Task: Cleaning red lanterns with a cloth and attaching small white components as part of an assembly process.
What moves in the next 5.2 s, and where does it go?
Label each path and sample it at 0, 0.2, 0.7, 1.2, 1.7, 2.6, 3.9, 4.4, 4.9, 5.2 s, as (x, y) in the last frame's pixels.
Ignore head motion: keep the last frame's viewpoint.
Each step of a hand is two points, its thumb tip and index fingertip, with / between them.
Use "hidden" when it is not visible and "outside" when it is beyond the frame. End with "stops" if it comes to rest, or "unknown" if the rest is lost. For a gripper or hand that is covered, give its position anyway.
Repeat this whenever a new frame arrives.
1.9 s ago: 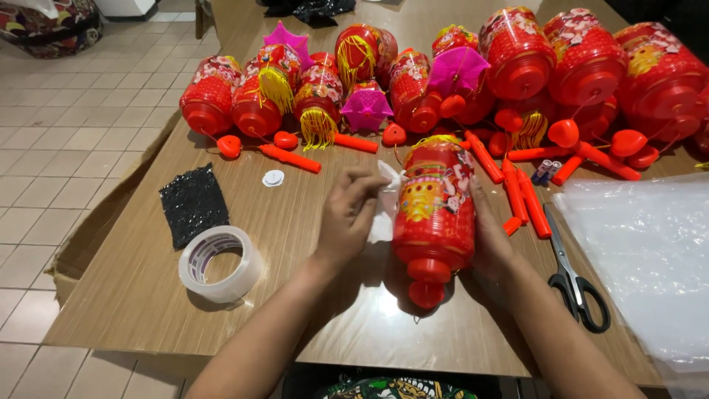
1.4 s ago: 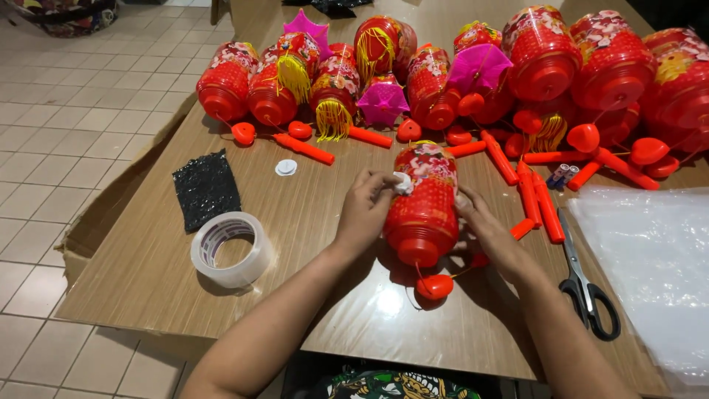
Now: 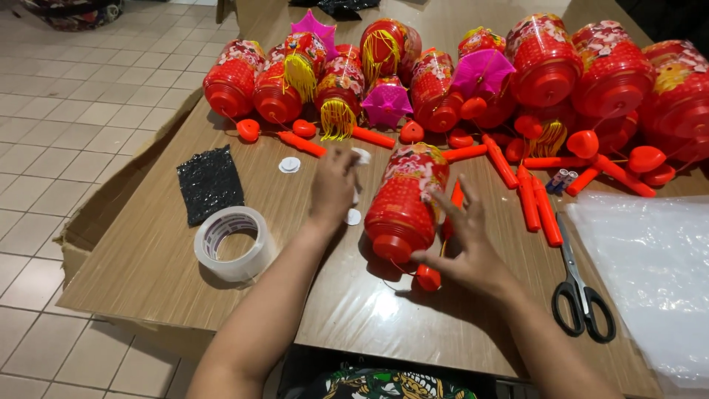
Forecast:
red floral lantern with heart charm and handle: (407, 202) (422, 204) (439, 209) (444, 210) (446, 212) (447, 210) (450, 210) (433, 208) stops
white cloth: (360, 158) (390, 174) (386, 151) (390, 179) (390, 179) (390, 179) (390, 179) (390, 179) (390, 179) (380, 174)
small white disc: hidden hidden hidden hidden (295, 162) (324, 167) hidden (329, 164) stops
left hand: (354, 170)/(360, 162) (389, 186)/(394, 178) (377, 171)/(388, 163) (341, 148)/(339, 136) (299, 165)/(284, 158) (331, 171)/(314, 151) (341, 146)/(339, 140) (397, 190)/(394, 187) (405, 202)/(398, 196) (384, 196)/(387, 178)
right hand: (411, 262)/(431, 190) (407, 270)/(423, 198) (442, 231)/(455, 184) (431, 246)/(438, 203) (434, 240)/(449, 205) (436, 238)/(451, 204) (437, 243)/(452, 205) (483, 209)/(497, 196) (463, 206)/(458, 199) (469, 202)/(473, 188)

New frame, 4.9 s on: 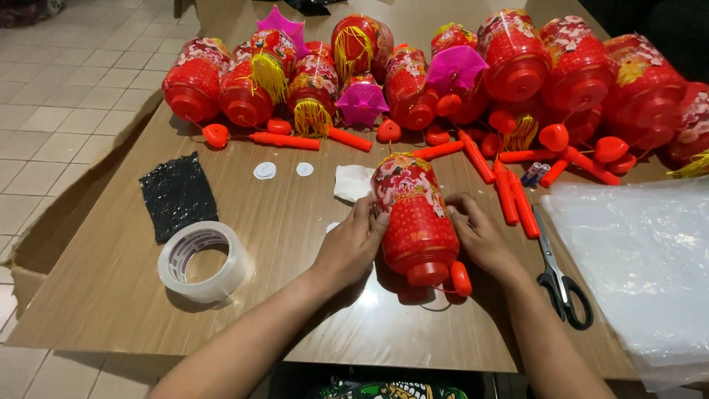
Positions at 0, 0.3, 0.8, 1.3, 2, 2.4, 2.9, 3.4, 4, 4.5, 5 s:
red floral lantern with heart charm and handle: (414, 218) (414, 216) (414, 216) (423, 217) (420, 216) (417, 221) (409, 209) (412, 193) stops
white cloth: (353, 182) (360, 178) (368, 172) (448, 224) (439, 216) (416, 176) (398, 168) (465, 244) (450, 228) (477, 242) (475, 263)
left hand: (388, 209)/(379, 200) (365, 200)/(367, 181) (367, 170)/(365, 156) (440, 250)/(454, 240) (430, 252)/(446, 230) (410, 199)/(425, 188) (397, 193)/(407, 174) (453, 277)/(469, 258) (428, 244)/(443, 238) (453, 275)/(470, 248) (455, 284)/(470, 273)
right hand: (444, 207)/(439, 199) (451, 203)/(454, 188) (430, 302)/(460, 228) (419, 287)/(457, 230) (401, 293)/(454, 246) (417, 299)/(465, 241) (440, 276)/(449, 253) (454, 280)/(470, 236) (459, 278)/(474, 239) (467, 276)/(467, 238) (511, 280)/(479, 240)

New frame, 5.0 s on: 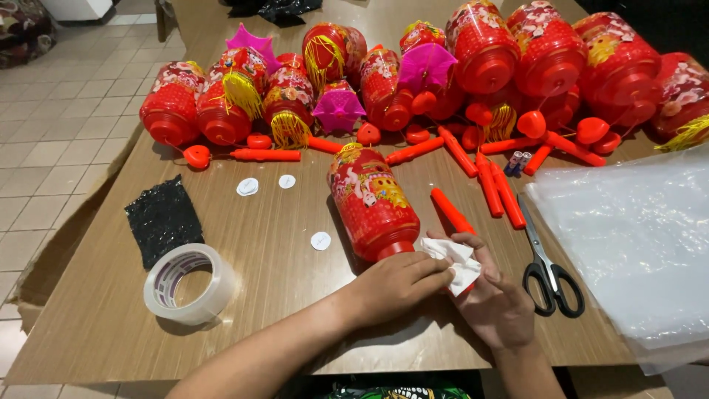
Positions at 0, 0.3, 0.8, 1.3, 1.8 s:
white cloth: (453, 262) (455, 263) (444, 281) (439, 264) (428, 248)
left hand: (438, 284)/(451, 271) (439, 282)/(453, 272) (434, 310)/(443, 285) (435, 285)/(445, 281) (428, 277)/(441, 266)
right hand: (486, 276)/(456, 238) (487, 272)/(451, 238) (474, 243)/(466, 244) (448, 283)/(445, 262) (446, 280)/(453, 261)

